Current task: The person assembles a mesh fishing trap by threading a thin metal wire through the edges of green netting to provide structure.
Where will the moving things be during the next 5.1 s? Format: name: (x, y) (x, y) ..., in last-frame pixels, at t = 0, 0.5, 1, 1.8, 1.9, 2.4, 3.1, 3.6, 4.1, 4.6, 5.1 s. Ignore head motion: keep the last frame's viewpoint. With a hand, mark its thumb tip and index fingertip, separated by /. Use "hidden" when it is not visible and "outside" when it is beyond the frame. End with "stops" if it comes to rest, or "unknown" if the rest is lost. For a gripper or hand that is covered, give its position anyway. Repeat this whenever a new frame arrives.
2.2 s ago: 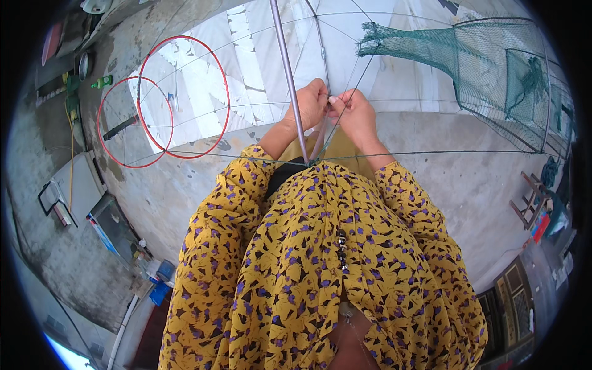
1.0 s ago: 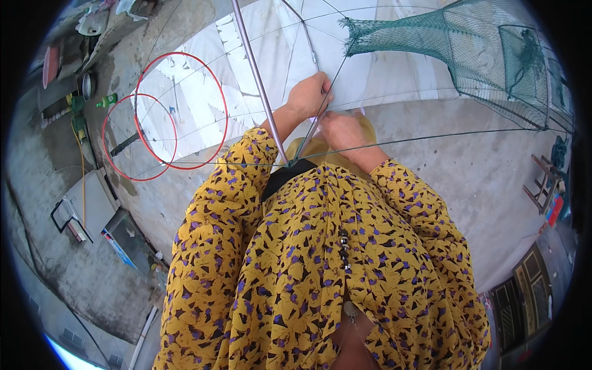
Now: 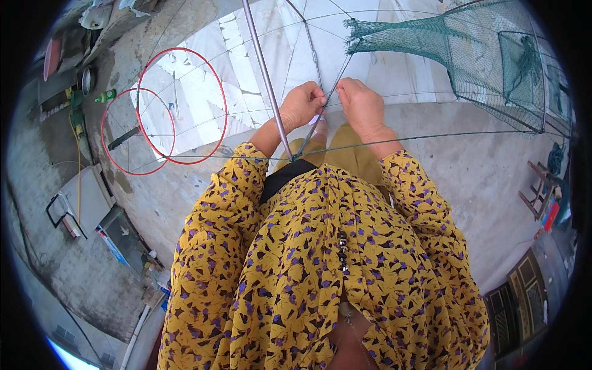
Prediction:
green mesh funnel net: (521, 68) (521, 68) (521, 68) (521, 68) (521, 68) (521, 68) (521, 68) (521, 68) (362, 31) (367, 78) (356, 79)
thin dark green cord: (340, 74) (343, 74) (341, 73) (332, 72) (335, 71) (302, 64) hidden hidden hidden hidden hidden
left hand: (323, 100)/(319, 101) (326, 98)/(319, 99) (325, 97)/(320, 97) (326, 94)/(321, 91) (327, 95)/(322, 93) (295, 95)/(292, 95) (361, 79)/(359, 80) outside outside (321, 42)/(317, 44) (318, 54)/(317, 60)
right hand: (340, 91)/(341, 90) (333, 94)/(328, 91) (333, 96)/(334, 97) (328, 128)/(325, 122) (335, 132)/(332, 126) (364, 129)/(365, 124) (388, 127)/(389, 124) (410, 110)/(410, 106) (404, 129)/(404, 117) (332, 42)/(317, 30) (328, 48)/(316, 48)

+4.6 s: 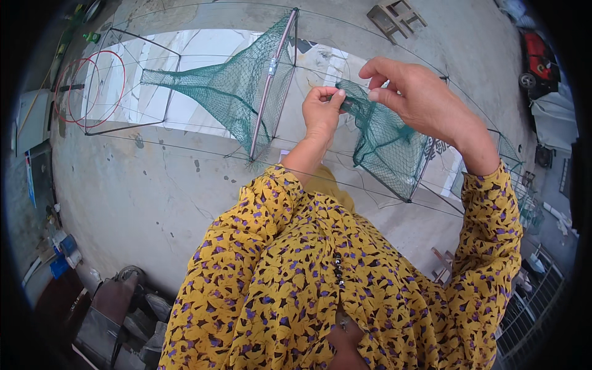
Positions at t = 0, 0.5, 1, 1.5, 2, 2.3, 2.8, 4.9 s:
green mesh funnel net: (384, 139) (375, 135) (368, 139) (367, 138) (368, 134) (361, 126) (358, 127) (362, 131)
thin dark green cord: (239, 157) (239, 157) (239, 157) hidden hidden hidden hidden (301, 138)
left hand: (339, 91)/(333, 91) (333, 99)/(327, 104) (350, 108)/(340, 99) (342, 109)/(337, 103) (343, 113)/(335, 97) (326, 97)/(326, 91) (324, 96)/(322, 94) (339, 123)/(339, 115)
right hand: (377, 96)/(369, 79) (347, 99)/(335, 94) (351, 94)/(346, 92) (353, 89)/(357, 89) (353, 98)/(356, 88) (348, 82)/(354, 70) (347, 81)/(350, 72) (341, 99)/(341, 88)

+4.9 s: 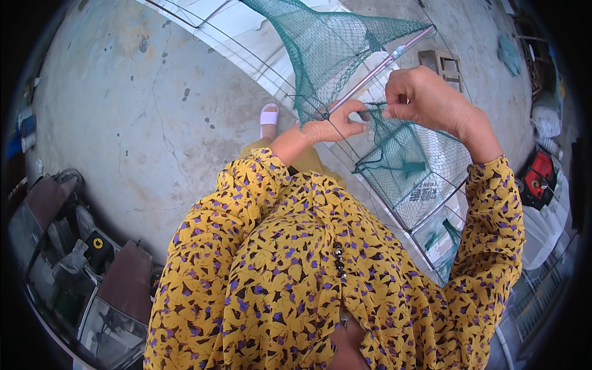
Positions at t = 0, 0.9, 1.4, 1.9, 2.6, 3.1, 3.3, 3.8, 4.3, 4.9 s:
green mesh funnel net: (396, 153) (395, 152) (396, 153) (397, 152) (396, 177) (405, 153) (401, 150) (402, 150) (402, 157) (404, 154)
thin dark green cord: (338, 125) (353, 103) (365, 105) (367, 101) (314, 103) (445, 93) (413, 103) (402, 92) (373, 80) (372, 79)
left hand: (367, 130)/(369, 122) (355, 103)/(357, 101) (376, 114)/(380, 96) (382, 101)/(380, 102) (383, 92)/(385, 94) (371, 96)/(372, 95) (368, 93)/(368, 92) (374, 93)/(374, 93) (376, 90)/(376, 92) (379, 94)/(378, 94)
right hand: (394, 113)/(400, 104) (399, 113)/(401, 109) (388, 113)/(391, 104) (387, 99)/(392, 93) (335, 103)/(343, 91) unknown

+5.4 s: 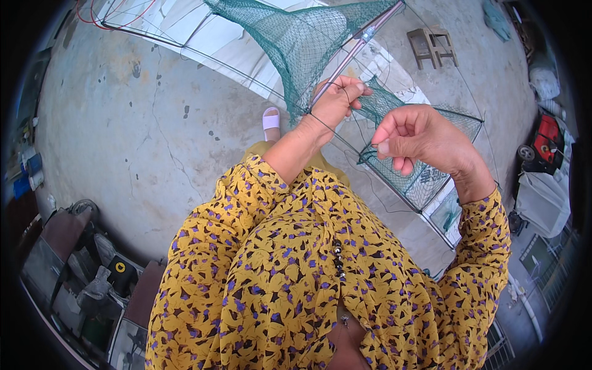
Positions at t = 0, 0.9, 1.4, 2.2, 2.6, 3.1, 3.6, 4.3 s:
thin dark green cord: (352, 106) (347, 92) (347, 90) (353, 75) (342, 75) (360, 89) (346, 99) (355, 88)
left hand: (363, 85)/(364, 88) (370, 88)/(369, 87) (368, 87)/(371, 87) (383, 98)/(381, 81) (368, 79)/(368, 78) (362, 78)/(365, 75) (353, 77)/(350, 72) (361, 82)/(364, 76)
right hand: (384, 146)/(380, 144) (386, 94)/(389, 90) (380, 93)/(382, 85) (362, 40)/(363, 38) (342, 13)/(339, 18) (380, 128)/(381, 125) (358, 109)/(358, 94) (387, 79)/(389, 67)

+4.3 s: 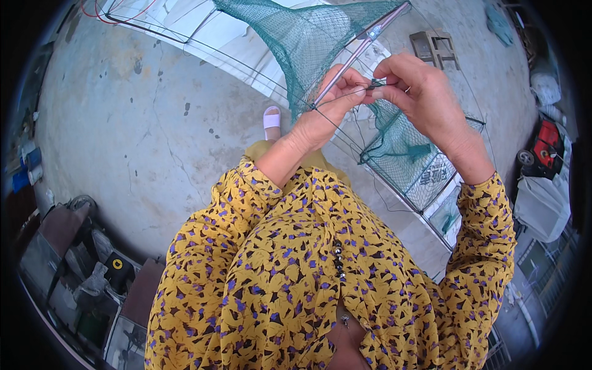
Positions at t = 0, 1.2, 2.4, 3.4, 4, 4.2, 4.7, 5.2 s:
thin dark green cord: (356, 92) (411, 77) (359, 86) (356, 72) (370, 76) (373, 78) (365, 67) (367, 80)
left hand: (362, 87)/(365, 81) (371, 95)/(359, 90) (365, 88)/(371, 82) (354, 73)/(355, 73) (368, 82)/(369, 80) (375, 89)/(374, 82) (373, 85)/(375, 83) (369, 85)/(365, 83)
right hand: (388, 84)/(390, 72) (487, 62)/(488, 75) (384, 79)/(384, 73) (373, 79)/(375, 80) (381, 59)/(387, 66) (382, 57)/(388, 71) (404, 40)/(390, 44) (384, 83)/(388, 80)

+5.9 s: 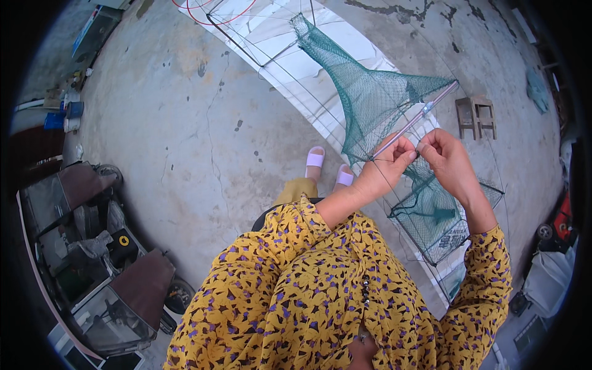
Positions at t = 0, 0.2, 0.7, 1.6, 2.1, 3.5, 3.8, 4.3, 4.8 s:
green mesh funnel net: (427, 202) (429, 206) (432, 201) (438, 203) (443, 205) (468, 207) stops
thin dark green cord: (414, 150) (414, 152) (412, 127) (419, 144) (431, 131) (460, 136) (460, 127) (461, 114) (456, 106)
left hand: (414, 154)/(412, 151) (419, 164)/(417, 155) (414, 157)/(419, 147) (371, 212)/(387, 182) (473, 72)/(479, 73) (496, 68)/(492, 68) (469, 74)/(471, 69) (460, 87)/(465, 86) (464, 89)/(466, 88)
right hand: (424, 143)/(425, 150) (425, 137)/(426, 142) (388, 55)/(391, 62) (446, 137)/(442, 147) (454, 109)/(448, 116) (489, 119)/(498, 109) (477, 102)/(477, 100) (532, 111)/(523, 107) (449, 115)/(452, 116)

